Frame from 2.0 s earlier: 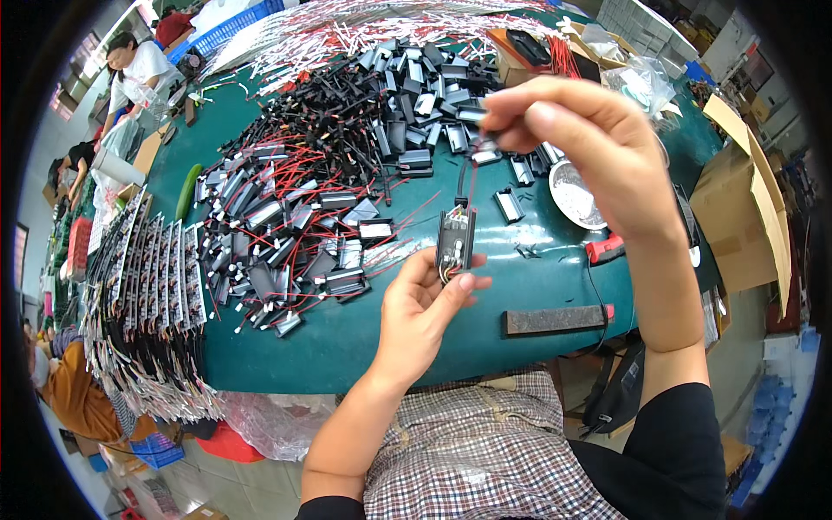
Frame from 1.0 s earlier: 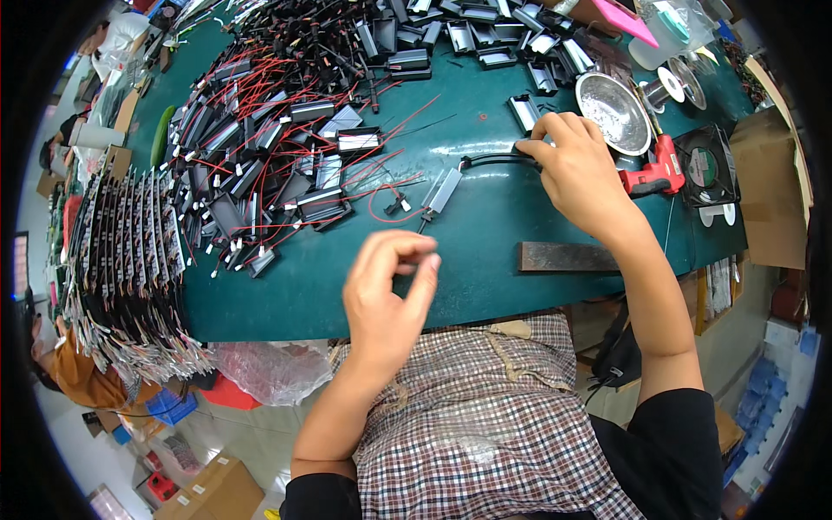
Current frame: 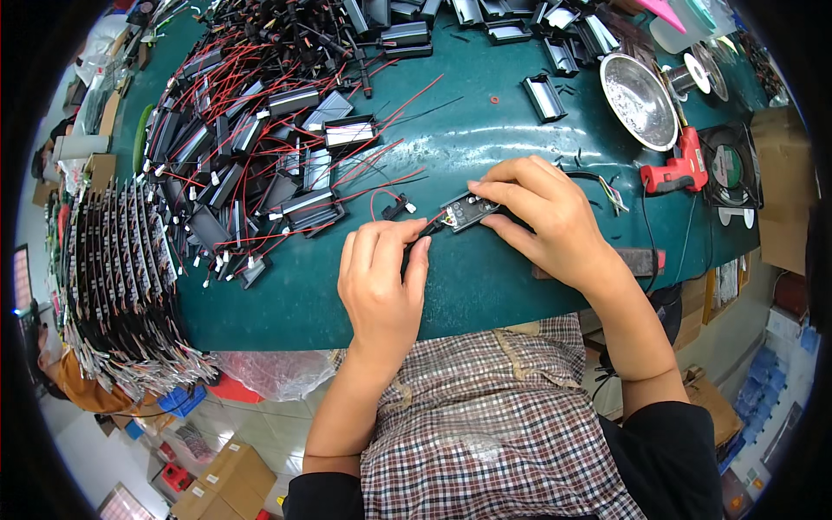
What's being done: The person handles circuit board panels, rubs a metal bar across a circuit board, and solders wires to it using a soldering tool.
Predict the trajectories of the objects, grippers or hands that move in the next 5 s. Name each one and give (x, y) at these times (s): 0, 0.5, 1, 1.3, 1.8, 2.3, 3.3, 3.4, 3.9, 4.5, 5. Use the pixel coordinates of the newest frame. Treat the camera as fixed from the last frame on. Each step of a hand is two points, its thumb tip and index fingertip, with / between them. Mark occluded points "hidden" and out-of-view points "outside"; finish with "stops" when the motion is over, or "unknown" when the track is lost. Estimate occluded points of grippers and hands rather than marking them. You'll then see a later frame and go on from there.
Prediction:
wired circuit module in metal housing: (469, 209) (469, 207) (487, 173) (493, 135) (493, 130) (493, 130) (492, 137) (493, 135) (460, 91) stops
red soldering gun: (681, 168) (681, 168) (681, 168) (681, 168) (681, 168) (681, 168) (764, 237) (767, 246) (768, 248) (711, 208) (668, 190)
left hand: (420, 240)/(415, 229) (418, 237)/(420, 227) (407, 226)/(402, 201) (392, 214)/(384, 196) (374, 211)/(371, 203) (415, 210)/(421, 180) (477, 161)/(469, 124) (479, 157)/(469, 120) (459, 115)/(435, 86) (260, 103)/(243, 133) (85, 247)/(57, 255)
right hand: (496, 218)/(486, 190) (495, 219)/(483, 188) (516, 180)/(505, 155) (521, 138)/(510, 117) (620, 140)/(625, 151) (702, 199)/(684, 191) (724, 239)/(742, 185) (728, 247)/(751, 197) (715, 249)/(747, 199) (688, 212)/(708, 189) (661, 204)/(683, 178)

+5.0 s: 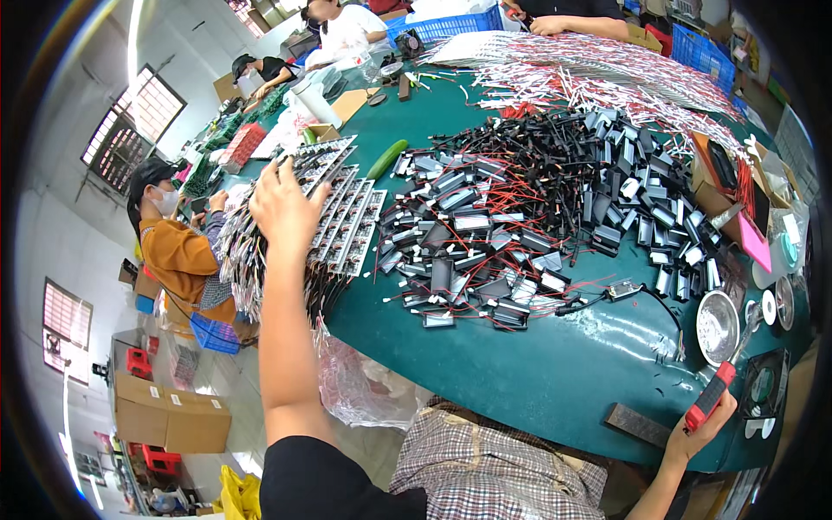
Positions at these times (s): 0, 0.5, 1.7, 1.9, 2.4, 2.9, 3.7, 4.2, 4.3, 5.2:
red soldering gun: (711, 395) (723, 393) (731, 386) (735, 400) stops
white circuit board panel with cables: (309, 172) (302, 170) (248, 49) (279, 48) (171, 140) (607, 272) (662, 290) (625, 342) (622, 342) (690, 296)
left hand: (318, 186)/(290, 163) (280, 196)/(279, 179) (177, 130)/(169, 99) (210, 107)/(212, 73) (137, 191)/(133, 165) (275, 134)/(328, 65) (569, 368)/(610, 364) (579, 370)/(610, 342) (571, 370)/(607, 344) (549, 375)/(573, 380)
right hand: (703, 405)/(723, 387) (709, 396)/(729, 386) (726, 378)/(714, 387) (689, 386)/(685, 386) (679, 396)/(675, 392) (750, 278)/(641, 265) (686, 383)/(708, 354) (693, 385)/(677, 356) (690, 390)/(673, 356) (696, 380)/(689, 363)

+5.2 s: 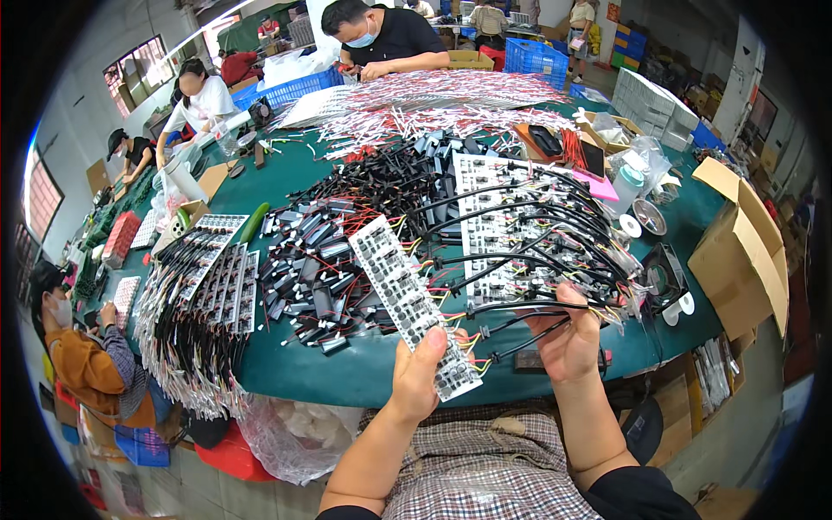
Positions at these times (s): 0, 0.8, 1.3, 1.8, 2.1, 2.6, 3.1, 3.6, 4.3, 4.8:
white circuit board panel with cables: (526, 234) (503, 258) (507, 271) (493, 284) (493, 283) (478, 285) (457, 304) (470, 302) (562, 231) (502, 240)
white circuit board strip with cables: (413, 305) (419, 286) (423, 307) (424, 321) (424, 322) (412, 321) (398, 315) (347, 210) (444, 185) (456, 205)
left hand: (431, 329)/(455, 329) (432, 296)/(444, 278) (454, 322)/(465, 304) (457, 339)/(463, 315) (457, 343)/(462, 319) (447, 341)/(450, 312) (418, 320)/(422, 307) (333, 205)/(362, 179) (462, 184)/(459, 189) (507, 246)/(520, 237)
right hand: (564, 287)/(551, 279) (544, 313)/(540, 296) (533, 359)/(532, 305) (540, 314)/(534, 299) (538, 316)/(535, 307) (529, 314)/(520, 304) (506, 307)/(490, 298) (490, 316)/(481, 306) (599, 271)/(601, 247) (563, 258)/(552, 242)

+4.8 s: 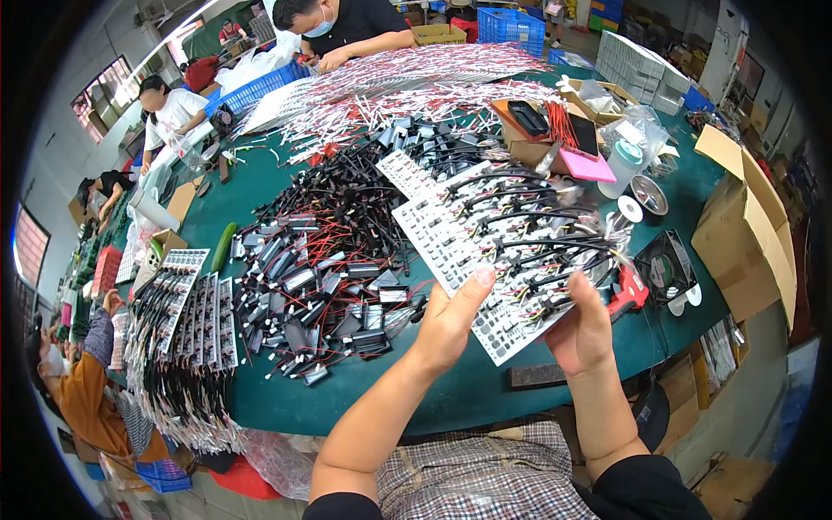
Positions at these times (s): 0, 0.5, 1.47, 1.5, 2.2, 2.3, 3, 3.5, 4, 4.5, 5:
white circuit board panel with cables: (481, 260) (476, 255) (511, 216) (505, 218) (521, 241) (527, 242) (485, 218) (511, 199) (550, 139) (437, 207) (426, 204)
white circuit board panel with cables: (169, 291) (169, 291) (169, 291) (169, 291) (169, 291) (169, 291) (169, 291) (169, 291) (169, 291) (160, 307) (85, 280)
white circuit board strip with cables: hidden hidden (459, 113) (450, 106) (403, 194) (403, 194) (403, 194) (403, 194) hidden hidden hidden
white circuit board strip with cables: hidden hidden hidden hidden hidden hidden hidden (416, 114) (411, 196) (421, 167) (421, 167)
left hand: (486, 270)/(503, 251) (469, 257)/(490, 250) (463, 97)/(482, 106) (452, 90)/(472, 99) (509, 244)/(533, 246) (512, 254)/(538, 250) (469, 225)/(494, 223) (412, 94)/(444, 108) (431, 196)/(429, 217) (220, 250)/(196, 237) (104, 255)/(104, 232)
right hand: (555, 279)/(542, 255) (537, 270)/(531, 248) (541, 238)/(536, 221) (534, 245)/(531, 226) (578, 284)/(557, 262) (593, 248)/(563, 234) (537, 224)/(514, 218) (547, 187)/(538, 203) (615, 161)/(598, 146) (475, 218)/(483, 209) (455, 234)/(453, 216)

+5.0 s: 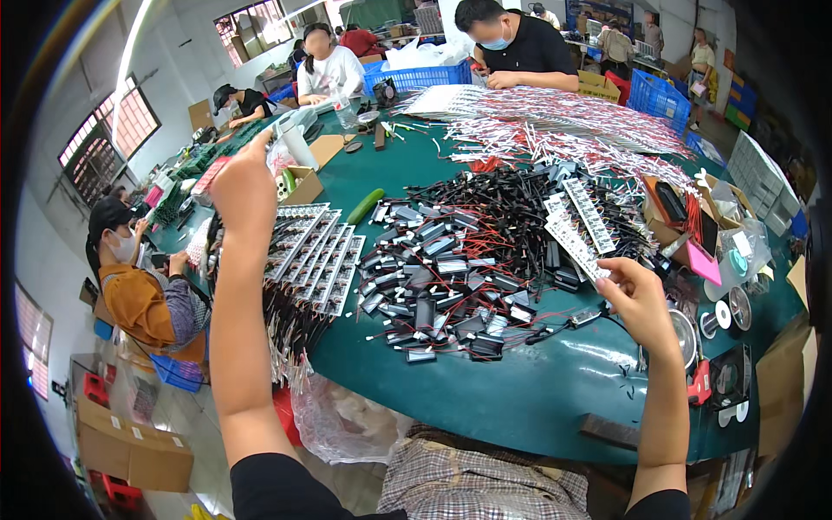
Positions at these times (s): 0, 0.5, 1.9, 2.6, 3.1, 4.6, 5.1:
white circuit board panel with cables: (576, 247) hidden hidden (590, 264) (590, 264) hidden hidden
white circuit board panel with cables: (234, 169) (579, 326) (660, 277) (710, 194) (666, 233) (747, 253) (690, 269)
white circuit board strip with cables: hidden hidden hidden (605, 178) (606, 181) (587, 225) (599, 223)
left hand: (259, 157)/(266, 137) (524, 352)/(554, 356) (582, 268)/(616, 253) (604, 176)/(617, 192) (609, 180)/(617, 190) (613, 282)/(608, 264) (649, 273)/(665, 280)
right hand: (601, 282)/(601, 267) (632, 221)/(537, 226) (696, 312)/(679, 286) (716, 215)/(712, 209) (668, 234)/(668, 230) (734, 278)/(741, 270) (710, 320)/(717, 288)

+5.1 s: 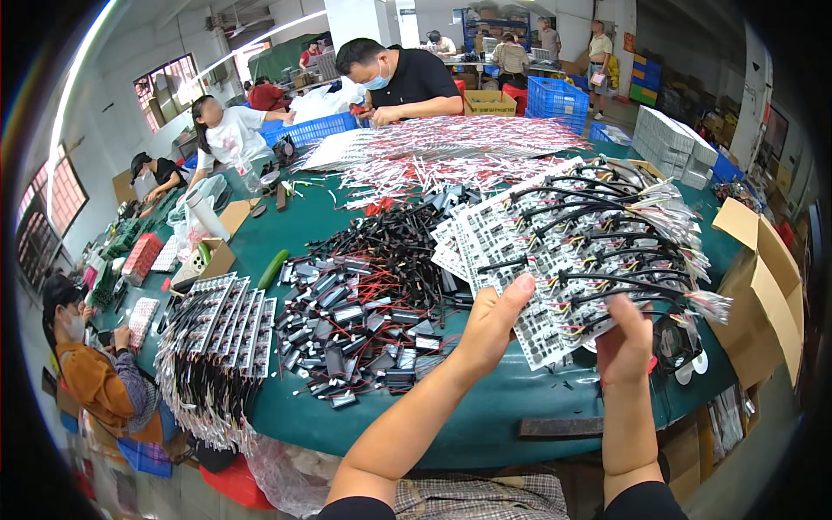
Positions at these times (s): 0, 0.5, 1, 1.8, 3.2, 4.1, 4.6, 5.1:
white circuit board panel with cables: (553, 260) (534, 266) (567, 270) (546, 270) (488, 354) (484, 361) (482, 351) (484, 375)
white circuit board strip with cables: hidden hidden (465, 234) (488, 158) (486, 239) (486, 239) (486, 239) hidden
left hand: (523, 274)/(549, 275) (496, 270)/(526, 260) (479, 224)/(486, 241) (485, 131)/(474, 153) (450, 343)/(433, 391) (478, 393)/(489, 359) (466, 355)/(478, 349) (509, 205)/(515, 214)
right hand: (612, 298)/(615, 264) (611, 295)/(592, 269) (582, 268)/(576, 262) (598, 262)/(553, 282) (539, 337)/(535, 326) (552, 364)/(519, 360) (549, 350)/(513, 360) (514, 391)/(501, 394)

